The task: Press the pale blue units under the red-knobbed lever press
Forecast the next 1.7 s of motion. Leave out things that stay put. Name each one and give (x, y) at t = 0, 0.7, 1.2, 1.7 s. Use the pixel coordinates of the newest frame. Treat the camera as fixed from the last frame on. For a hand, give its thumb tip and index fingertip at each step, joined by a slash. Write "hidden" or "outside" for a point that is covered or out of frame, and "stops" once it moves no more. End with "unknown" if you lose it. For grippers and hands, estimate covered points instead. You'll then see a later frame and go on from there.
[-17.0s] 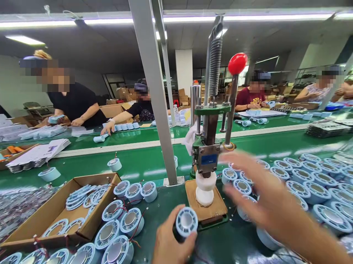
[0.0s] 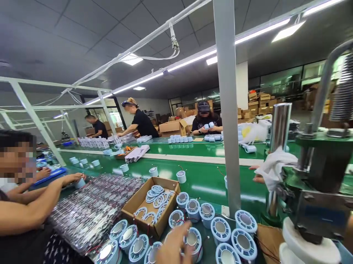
pale blue plastic ring: hidden (185, 217) outside outside

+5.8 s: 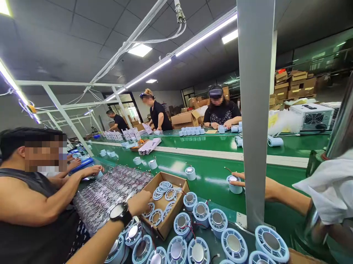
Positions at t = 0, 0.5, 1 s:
pale blue round unit: (236, 183) (317, 231) hidden
pale blue plastic ring: hidden (169, 197) outside
left hand: (156, 201)/(154, 202) (186, 205)/(182, 207) outside

